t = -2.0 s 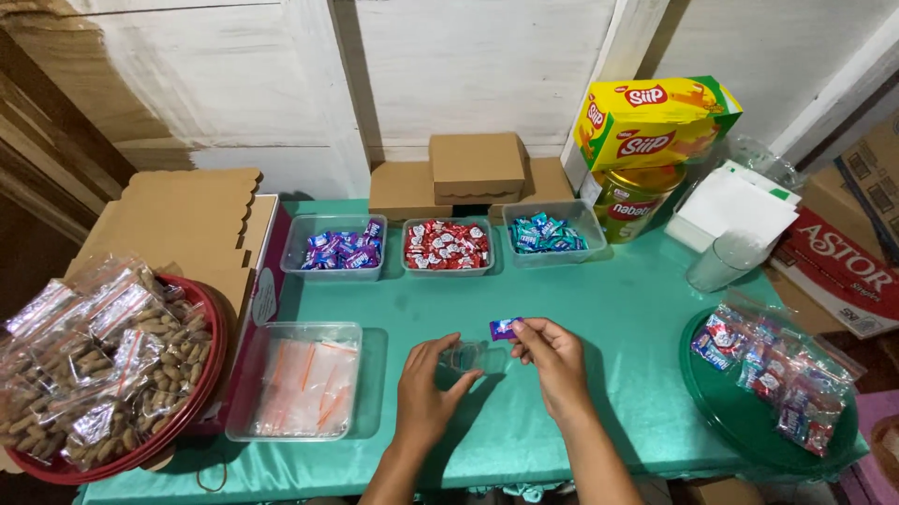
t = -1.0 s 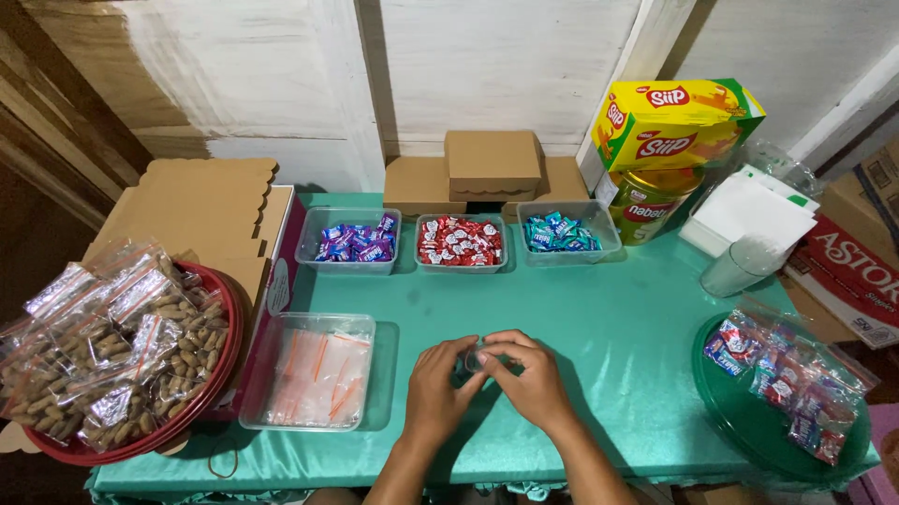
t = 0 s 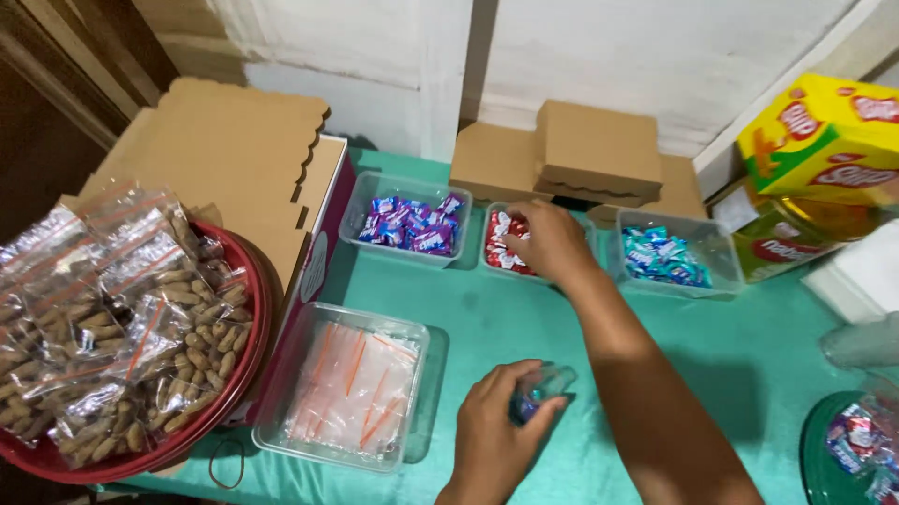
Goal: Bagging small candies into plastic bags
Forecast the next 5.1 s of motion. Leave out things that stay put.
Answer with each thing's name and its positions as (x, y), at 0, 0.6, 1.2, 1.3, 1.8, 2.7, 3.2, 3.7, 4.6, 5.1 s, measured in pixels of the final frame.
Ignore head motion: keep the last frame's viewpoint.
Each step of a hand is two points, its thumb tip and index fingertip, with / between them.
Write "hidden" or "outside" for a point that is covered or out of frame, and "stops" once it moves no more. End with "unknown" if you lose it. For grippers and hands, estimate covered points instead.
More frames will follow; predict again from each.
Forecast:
small clear zip bag: (542, 390) (538, 391) (553, 419) (562, 430) (551, 433) (567, 450) (574, 461) (562, 438) (561, 424) (570, 433)
purple wrapped candy: (528, 407) (524, 406) (527, 429) (532, 436) (534, 439) (558, 478) (572, 502) (561, 475) (560, 445) (582, 455)
red and white wrapped candy: hidden (502, 222) (592, 354) (603, 392) (587, 428) (571, 450) (567, 443) (570, 448) (571, 415) (567, 418)
left hand: (562, 402)/(539, 368) (561, 403)/(541, 368) (570, 429)/(549, 386) (575, 443)/(557, 397) (575, 451)/(560, 402) (572, 459)/(570, 421) (589, 463)/(576, 400) (579, 439)/(557, 381) (552, 410)/(547, 397) (555, 411)/(552, 394)
right hand: (510, 239)/(508, 212) (504, 232)/(500, 216) (609, 368)/(602, 355) (618, 409)/(613, 395) (603, 433)/(592, 421) (573, 459)/(565, 439) (600, 448)/(588, 445) (584, 430)/(569, 419) (560, 434)/(555, 415) (581, 421)/(573, 412)

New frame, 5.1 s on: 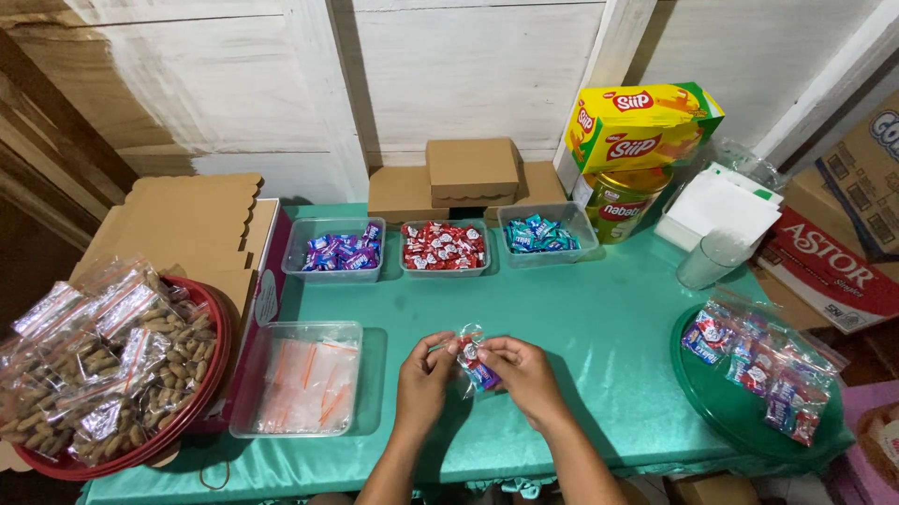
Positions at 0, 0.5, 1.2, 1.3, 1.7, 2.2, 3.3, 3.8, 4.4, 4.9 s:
small clear zip bag: (473, 362) (460, 366) (463, 361) (463, 363) (471, 358) (473, 364) (466, 346) (468, 344) (470, 348) (479, 362)
purple wrapped candy: (485, 376) (474, 367) (478, 361) (477, 360) (479, 360) (478, 375) (478, 353) (479, 350) (482, 360) (484, 379)
red and white wrapped candy: (469, 352) (439, 356) (438, 356) (437, 350) (461, 360) hidden (450, 352) (453, 351) (456, 354) (461, 364)
left hand: (454, 345)/(456, 338) (463, 353)/(446, 330) (452, 348)/(438, 340) (451, 349)/(434, 336) (454, 350)/(460, 347) (460, 353)/(460, 357) (464, 356)/(451, 339) (460, 352)/(459, 341) (465, 354)/(468, 356) (475, 362)/(478, 363)
right hand: (481, 352)/(477, 350) (463, 378)/(461, 360) (471, 364)/(470, 361) (470, 364)/(470, 361) (466, 368)/(470, 348) (472, 355)/(465, 348) (469, 366)/(469, 347) (470, 362)/(471, 348) (474, 355)/(472, 346) (473, 354)/(471, 350)

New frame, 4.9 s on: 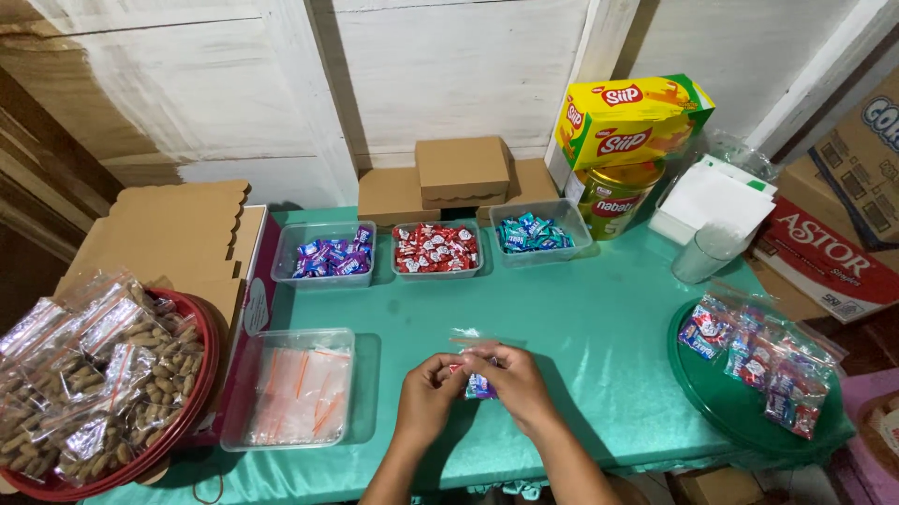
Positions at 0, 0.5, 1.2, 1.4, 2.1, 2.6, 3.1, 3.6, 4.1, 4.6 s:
small clear zip bag: (473, 368) (484, 382) (482, 367) (482, 373) (478, 367) (471, 361) (452, 349) (454, 354) (454, 361) (460, 363)
purple wrapped candy: (479, 384) (491, 395) (486, 384) (490, 386) (485, 380) (479, 375) (467, 353) (440, 354) stops
left hand: (469, 367)/(472, 369) (483, 380)/(484, 382) (475, 372)/(476, 373) (477, 373)/(479, 373) (471, 368)/(475, 370) (465, 365)/(468, 365) (453, 359)/(453, 345) (449, 360)/(440, 336) (442, 352)/(443, 355) (448, 356)/(446, 359)
right hand: (466, 359)/(465, 355) (473, 353)/(471, 347) (471, 352)/(468, 344) (477, 348)/(473, 346) (481, 343)/(476, 338) (488, 337)/(476, 334) (463, 353)/(470, 344) (460, 364)/(464, 323) (480, 342)/(473, 339) (483, 340)/(478, 340)

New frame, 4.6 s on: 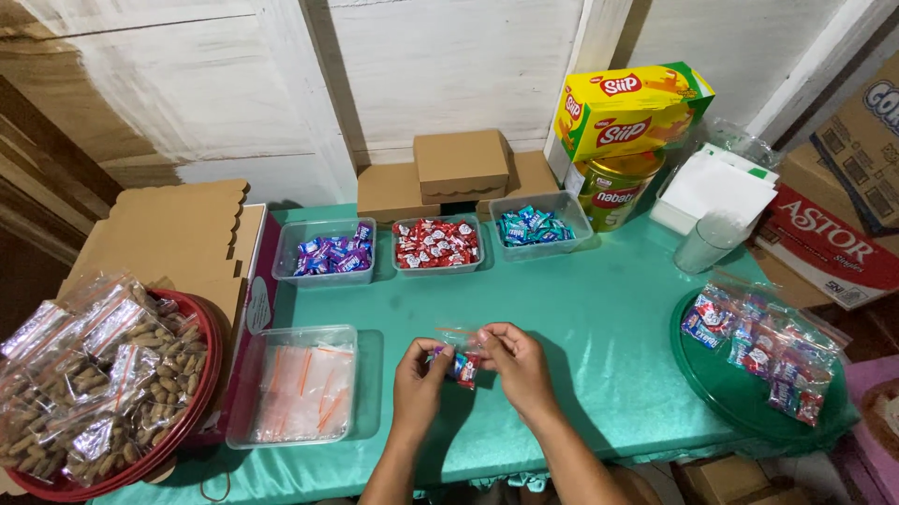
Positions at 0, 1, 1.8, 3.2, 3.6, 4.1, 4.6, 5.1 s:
small clear zip bag: (461, 356) (470, 372) (471, 356) (461, 348) (466, 349) (473, 359) (488, 364) (726, 341)
purple wrapped candy: (440, 355) hidden hidden (464, 366) (463, 367) (467, 367) (481, 373) (708, 343)
red and white wrapped candy: (471, 369) hidden hidden (481, 370) (484, 372) (489, 372) (504, 378) (735, 361)
left hand: (448, 350)/(447, 353) (464, 361)/(466, 362) (447, 354)/(450, 354) (458, 354)/(464, 360) (453, 355)/(461, 355) (449, 353)/(456, 354) (462, 355)/(462, 356) (487, 356)/(488, 353)
right hand: (483, 334)/(479, 333) (471, 350)/(471, 361) (493, 334)/(490, 347) (470, 351)/(470, 351) (474, 349)/(472, 350) (487, 348)/(485, 349) (510, 345)/(502, 338) (748, 331)/(733, 323)

